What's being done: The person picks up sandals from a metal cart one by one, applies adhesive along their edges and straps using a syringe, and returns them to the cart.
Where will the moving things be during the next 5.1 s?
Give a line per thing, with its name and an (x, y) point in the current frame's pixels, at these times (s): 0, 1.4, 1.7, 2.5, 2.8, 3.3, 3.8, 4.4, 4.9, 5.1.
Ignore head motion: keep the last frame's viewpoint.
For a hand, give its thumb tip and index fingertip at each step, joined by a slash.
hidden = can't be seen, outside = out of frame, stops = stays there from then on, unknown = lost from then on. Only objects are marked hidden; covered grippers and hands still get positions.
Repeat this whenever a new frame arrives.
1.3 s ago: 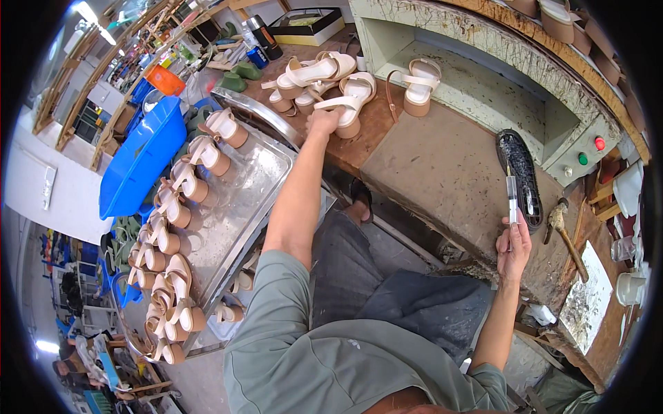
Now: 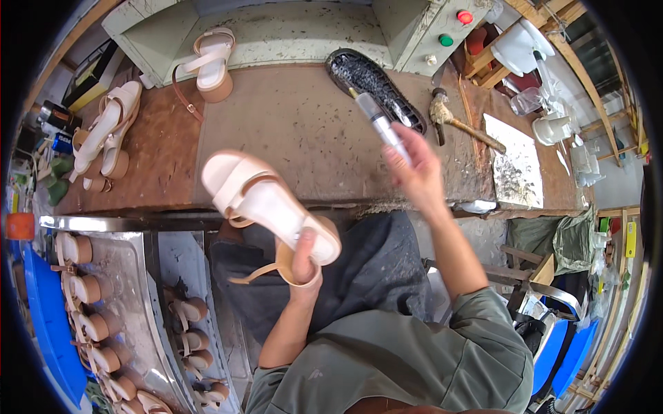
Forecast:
cream sandal with tan block heel: (269, 207) (259, 204) (259, 209) (272, 201) (276, 202) (285, 203) (292, 206) (289, 213) (323, 248) (327, 257)
clear syringe with yellow needle hub: (380, 124) (359, 207) (362, 209) (380, 223) (385, 226) (394, 231) (394, 245) (403, 199) (377, 158) (358, 167)
left hand: (309, 232)/(298, 213) (301, 238)/(307, 204) (303, 233)/(309, 210) (286, 233)/(297, 202) (284, 232)/(298, 202) (288, 228)/(303, 206) (290, 222)/(296, 204) (279, 229)/(287, 206) (308, 306)/(326, 266) (298, 280)/(294, 260)
right hand: (387, 149)/(394, 128) (384, 217)/(379, 192) (384, 210)/(386, 191) (403, 225)/(405, 205) (410, 231)/(414, 211) (418, 235)/(420, 217) (419, 252)/(420, 236) (394, 266)/(405, 214) (353, 251)/(376, 178) (359, 258)/(361, 187)

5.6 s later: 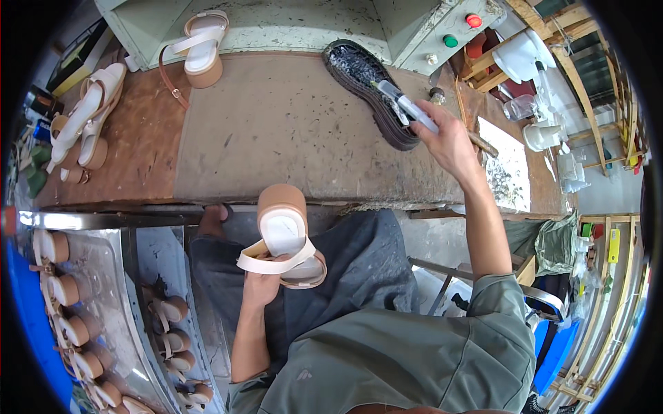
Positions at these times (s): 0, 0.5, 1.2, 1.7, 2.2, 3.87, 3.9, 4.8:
clear syringe with yellow needle hub: (409, 108) (442, 125) (345, 191) (354, 201) (353, 202) (359, 226) (359, 227) (368, 239)
left hand: (287, 259)/(286, 244) (283, 246)/(281, 235) (283, 251)/(278, 237) (283, 251)/(280, 238) (291, 257)/(286, 240) (294, 261)/(289, 241) (294, 261)/(290, 240) (278, 254)/(285, 239)
right hand: (413, 129)/(416, 102) (460, 144)/(460, 121) (368, 197)/(363, 174) (380, 204)/(387, 181) (383, 206)/(384, 184) (388, 230)/(388, 211) (389, 231)/(388, 212) (400, 243)/(400, 224)

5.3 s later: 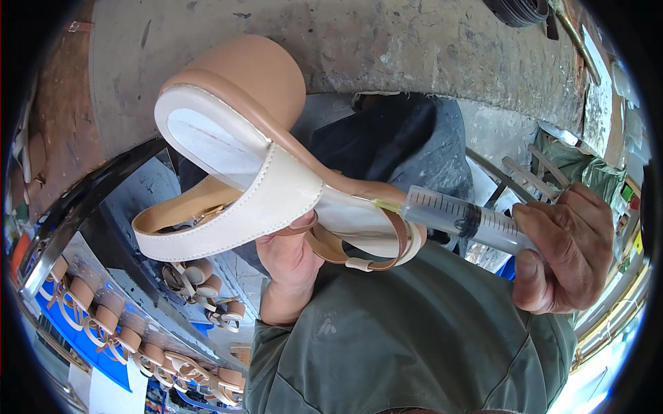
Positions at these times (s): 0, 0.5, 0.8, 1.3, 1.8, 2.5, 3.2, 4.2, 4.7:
cream sandal with tan block heel: (285, 171) (284, 179) (293, 189) (299, 189) (302, 189) (309, 193) (323, 178) (416, 263) (286, 151)
clear syringe with yellow needle hub: (466, 220) (479, 231) (484, 242) (488, 245) (494, 252) (503, 262) (512, 247) (549, 100) hidden
left hand: (277, 205)/(285, 169) (276, 205)/(294, 169) (272, 211)/(291, 172) (276, 206)/(289, 170) (263, 206)/(291, 165) (247, 208)/(266, 163) (250, 194)/(268, 145) (321, 280)/(280, 242) (266, 202)/(255, 173)
right hand: (522, 253)/(527, 214) (531, 265)/(538, 223) (531, 272)/(537, 232) (536, 278)/(544, 238) (537, 283)/(545, 245) (537, 291)/(543, 259) (540, 278)/(548, 250) (511, 234)/(541, 167) unknown

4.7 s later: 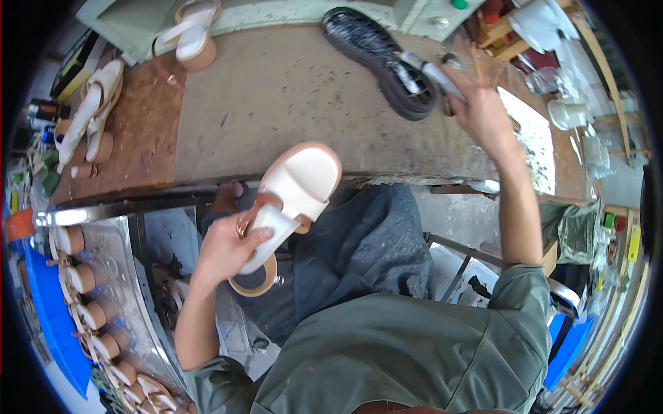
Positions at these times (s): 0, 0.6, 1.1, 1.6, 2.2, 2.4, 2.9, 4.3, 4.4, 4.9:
cream sandal with tan block heel: (285, 207) (275, 201) (279, 199) (280, 199) (288, 208) (294, 213) (305, 222) (307, 222) (307, 223) (307, 229)
clear syringe with yellow needle hub: (435, 75) (405, 152) (365, 158) (365, 162) (379, 166) (382, 169) (390, 173) (403, 194) stops
left hand: (269, 233)/(265, 219) (246, 214)/(231, 207) (245, 213)/(233, 204) (246, 212)/(230, 205) (256, 224)/(243, 218) (261, 233)/(252, 226) (287, 249)/(281, 245) (315, 257)/(305, 239) (316, 260)/(304, 241) (321, 260)/(317, 240)
right hand: (456, 101)/(447, 73) (435, 168)/(427, 134) (386, 165)/(386, 142) (393, 162)/(396, 141) (407, 171)/(411, 150) (411, 174)/(415, 154) (419, 177)/(424, 163) (431, 194)/(436, 184) stops

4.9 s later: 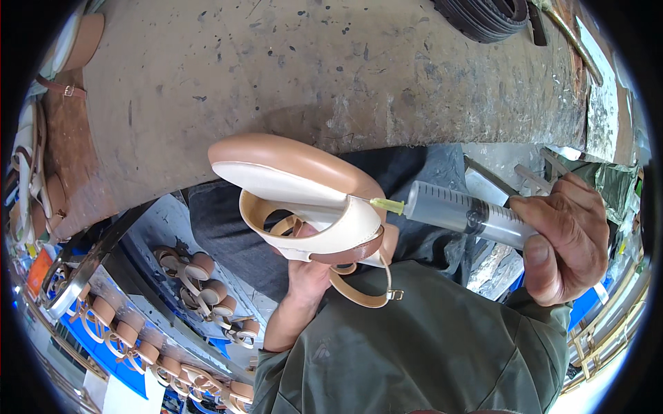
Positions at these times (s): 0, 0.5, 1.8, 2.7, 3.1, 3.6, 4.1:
cream sandal with tan block heel: (311, 207) (312, 208) (315, 215) (320, 216) (322, 198) (323, 206) (317, 198)
clear syringe with yellow needle hub: (472, 216) (472, 230) (466, 260) (472, 266) (474, 258) (477, 278) (494, 273)
left hand: (335, 253)/(327, 219) (340, 240)/(337, 217) (350, 232)/(370, 201) (361, 229)/(385, 207) (368, 227)/(362, 175) (350, 231)/(382, 206) (340, 229)/(359, 196)
right hand: (525, 236)/(527, 200) (519, 263)/(523, 226) (506, 289)/(513, 256) (508, 292)/(516, 263) (509, 288)/(519, 257) (514, 302)/(522, 273) (532, 295)/(540, 263)

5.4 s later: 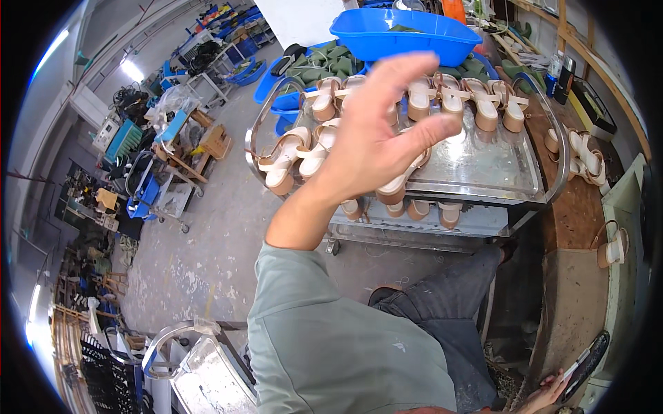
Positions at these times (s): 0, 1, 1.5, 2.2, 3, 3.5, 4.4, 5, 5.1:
clear syringe with yellow needle hub: (572, 371) (580, 359) (581, 355) (571, 377) (567, 388) (564, 390) (564, 347) (570, 400) (570, 403)
cream sandal with tan block heel: (582, 152) (582, 152) (582, 152) (582, 152) (587, 162) (596, 230) (556, 324) (549, 297) (547, 296)
right hand: (564, 375)/(569, 370) (559, 379)/(566, 370) (563, 371)/(570, 365) (562, 384)/(569, 378) (553, 398)/(560, 395) (551, 394)/(559, 398) (547, 349)/(560, 356) (565, 404)/(575, 402) (561, 412)/(567, 413)

